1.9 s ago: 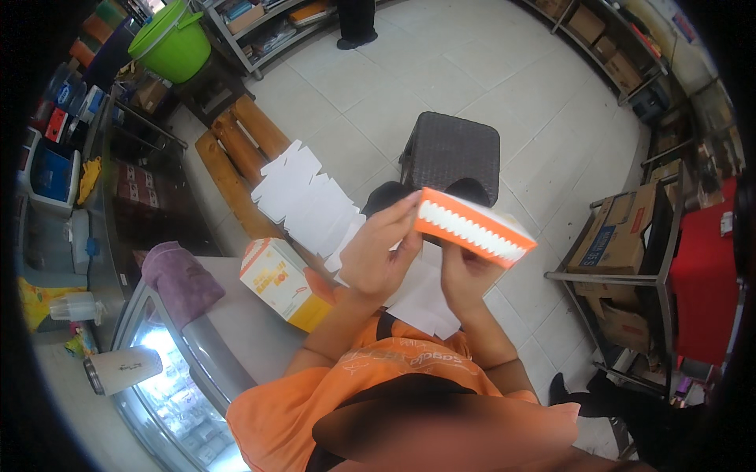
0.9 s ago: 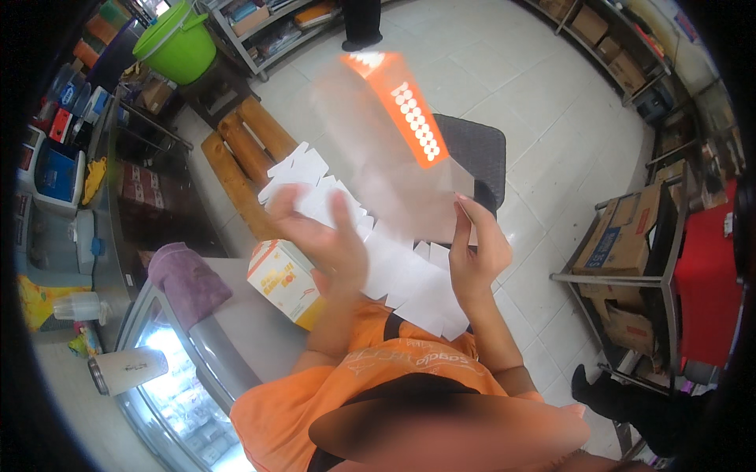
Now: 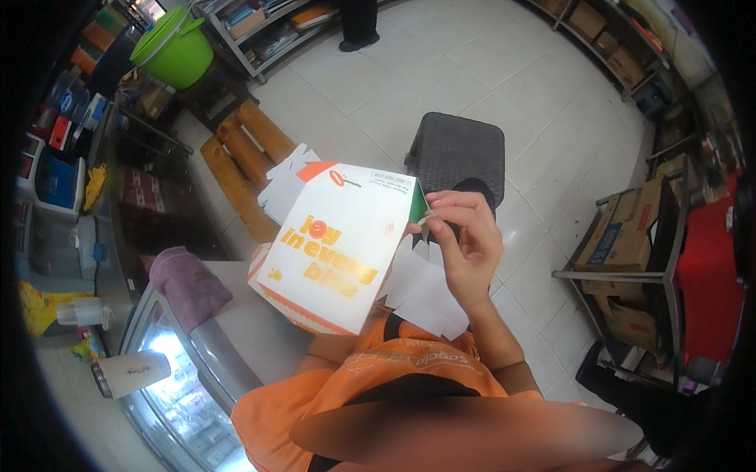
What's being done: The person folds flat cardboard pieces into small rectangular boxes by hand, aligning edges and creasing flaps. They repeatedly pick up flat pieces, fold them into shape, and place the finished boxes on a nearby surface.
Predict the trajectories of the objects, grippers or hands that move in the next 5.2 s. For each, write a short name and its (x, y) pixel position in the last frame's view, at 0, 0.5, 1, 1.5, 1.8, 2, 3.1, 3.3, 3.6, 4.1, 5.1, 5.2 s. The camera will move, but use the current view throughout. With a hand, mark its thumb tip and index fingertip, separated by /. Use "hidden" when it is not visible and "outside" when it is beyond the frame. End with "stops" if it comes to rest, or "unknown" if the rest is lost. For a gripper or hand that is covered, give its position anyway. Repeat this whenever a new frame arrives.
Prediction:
printed cardboard food box: (340, 242) (344, 242) (381, 242) (459, 212) (489, 191) (490, 205) (477, 247) (485, 225) (485, 251) (434, 262) (436, 180) (430, 191)
left hand: (404, 222)/(389, 195) (402, 224)/(390, 201) (390, 223)/(368, 205) (376, 193)/(374, 170) (411, 211)/(416, 196) (411, 207)/(408, 194) (397, 206)/(402, 203) (403, 214)/(407, 207) (418, 224)/(420, 206) (436, 238)/(407, 197) (420, 225)/(428, 199) (424, 222)/(434, 207)
right hand: (433, 220)/(433, 212) (433, 223)/(434, 216) (433, 216)/(450, 213) (458, 224)/(452, 188) (448, 194)/(456, 175) (451, 200)/(459, 188) (436, 249)/(447, 223) (432, 244)/(443, 216) (431, 253)/(440, 224) (430, 262)/(438, 232) (468, 195)/(463, 182) (465, 198)/(459, 189)

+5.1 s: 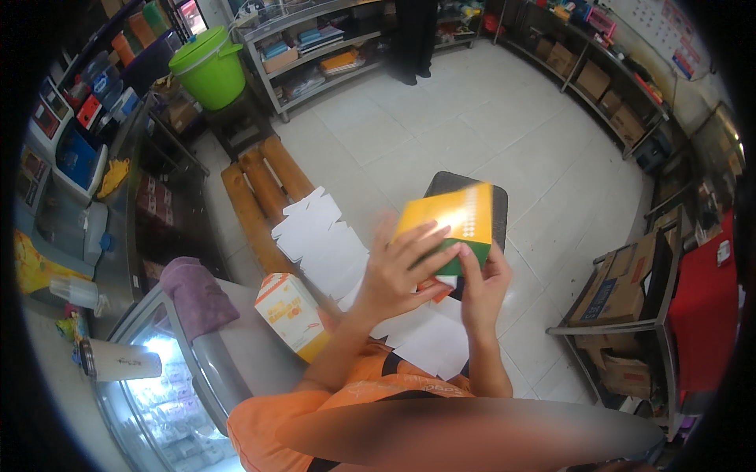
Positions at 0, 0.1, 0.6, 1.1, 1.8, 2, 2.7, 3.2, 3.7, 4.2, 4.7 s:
printed cardboard food box: (446, 230) (440, 239) (466, 251) (470, 256) (408, 253) (425, 270) (437, 319) (429, 317) (440, 310) (448, 235) (449, 268)
left hand: (429, 269)/(439, 245) (433, 266)/(444, 252) (430, 259)/(429, 250) (433, 276)/(426, 256) (366, 234)/(360, 224) (374, 238)/(364, 227) (413, 283)/(416, 281) (421, 275)/(417, 271) (416, 272)/(428, 270) (406, 270)/(399, 268) (414, 280)/(419, 262)
right hand: (473, 244)/(469, 234) (470, 247)/(466, 239) (447, 267)/(451, 257) (439, 273)/(445, 256) (426, 287)/(428, 278) (461, 264)/(476, 256) (454, 261)/(450, 253) (436, 275)/(435, 270) (476, 247)/(474, 236) (504, 250)/(504, 219) (465, 282)/(457, 272)

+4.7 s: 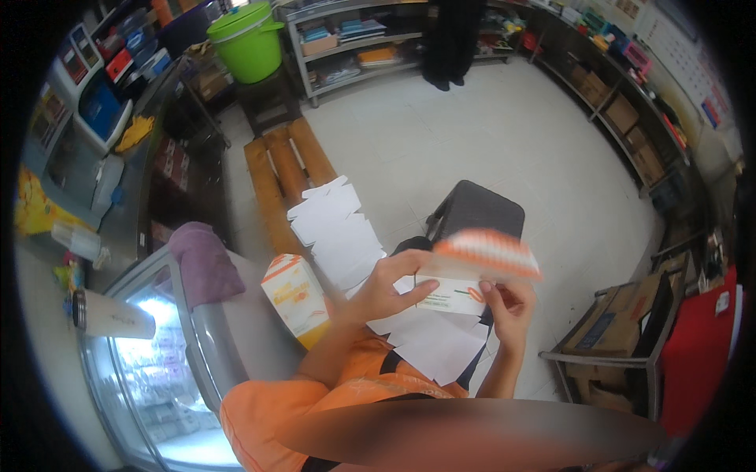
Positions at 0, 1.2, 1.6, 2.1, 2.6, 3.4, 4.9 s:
printed cardboard food box: (467, 274) (303, 311) (304, 305) (303, 296) (311, 303) (319, 303) (295, 306)
printed cardboard food box: (431, 339) (431, 339) (431, 339) (431, 339) (431, 339) (346, 322) (443, 309)
left hand: (431, 280)/(439, 263) (310, 326)/(288, 314) (314, 332)/(292, 320) (306, 308)/(292, 307) (318, 271)/(300, 252) (313, 261)/(297, 244) (448, 267)/(444, 246)
right hand: (480, 291)/(473, 279) (305, 286)/(295, 280) (325, 325)/(323, 303) (322, 322)/(308, 299) (326, 325)/(313, 305) (411, 275)/(413, 271) (455, 285)/(452, 273)

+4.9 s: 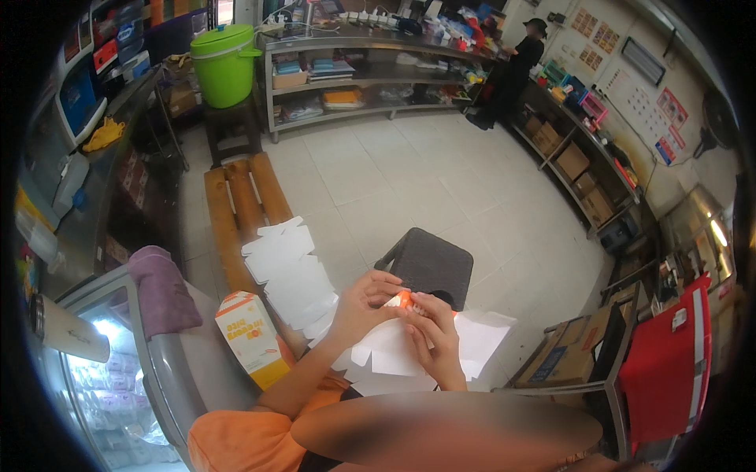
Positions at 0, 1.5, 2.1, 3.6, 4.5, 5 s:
printed cardboard food box: (425, 340) (488, 324) (471, 322) (395, 288) (373, 351) (383, 345)
left hand: (405, 309)/(400, 290) (439, 323)/(445, 310) (431, 320)/(423, 310) (396, 295)/(396, 285) (417, 330)/(409, 307) (411, 323)/(402, 307)
right hand: (411, 326)/(408, 315) (456, 323)/(466, 314) (436, 325)/(445, 314) (432, 323)/(426, 306) (427, 334)/(431, 329) (412, 323)/(428, 296)

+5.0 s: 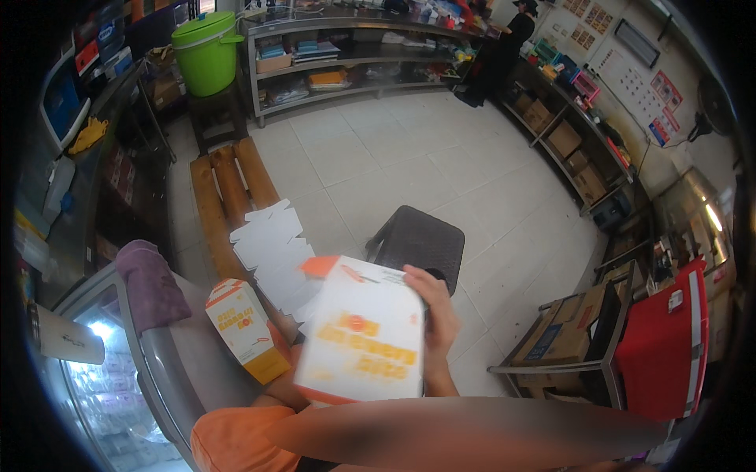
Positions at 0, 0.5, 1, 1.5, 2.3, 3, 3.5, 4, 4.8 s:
printed cardboard food box: (364, 330) (427, 267) (458, 287) (472, 290) (483, 315) (446, 329) (375, 311) (425, 259) (449, 283)
left hand: (400, 304)/(391, 288) (371, 267)/(376, 249) (411, 294)/(406, 281) (401, 285)/(403, 274) (419, 307)/(421, 282) (410, 301)/(405, 284) (365, 266)/(365, 253) (424, 300)/(438, 283) (415, 294)/(412, 282)
right hand: (400, 304)/(416, 276) (418, 303)/(430, 284) (444, 287)/(467, 270) (447, 297)/(477, 280) (425, 299)/(446, 273) (432, 299)/(433, 277) (483, 268)/(451, 259) (456, 277)/(448, 268) (422, 292)/(431, 278)

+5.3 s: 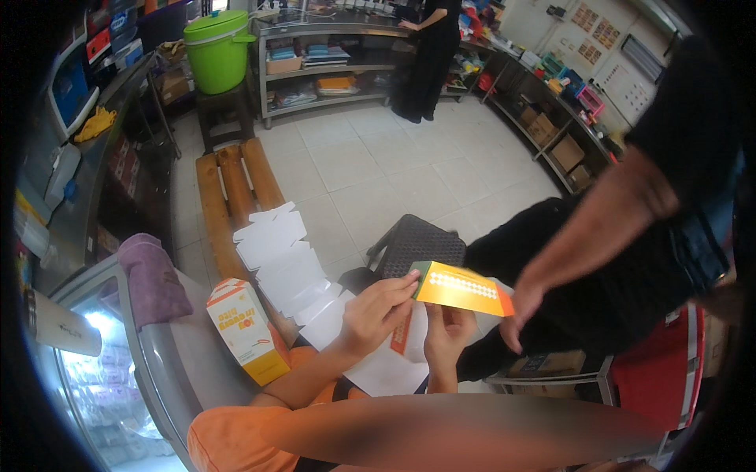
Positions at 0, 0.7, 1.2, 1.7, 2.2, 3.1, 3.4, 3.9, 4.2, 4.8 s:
printed cardboard food box: (449, 295) (399, 342) (404, 338) (393, 338) (431, 326) (417, 308) (405, 338) (379, 324) (385, 317) (255, 339)
left hand: (407, 297)/(409, 283) (394, 289)/(395, 281) (397, 316)/(406, 308) (396, 297)/(383, 272) (408, 329)/(425, 320) (388, 309)/(392, 287) (382, 299)/(395, 296) (367, 289)/(376, 284) (377, 285)/(383, 278) (261, 356)/(228, 312)
right hand: (424, 299)/(435, 281) (426, 302)/(422, 288) (423, 299)/(423, 294) (405, 311)/(405, 302) (487, 280)/(484, 270) (422, 320)/(416, 306) (416, 320)/(414, 288) (403, 321)/(397, 293) (422, 306)/(412, 288) (262, 316)/(261, 311)

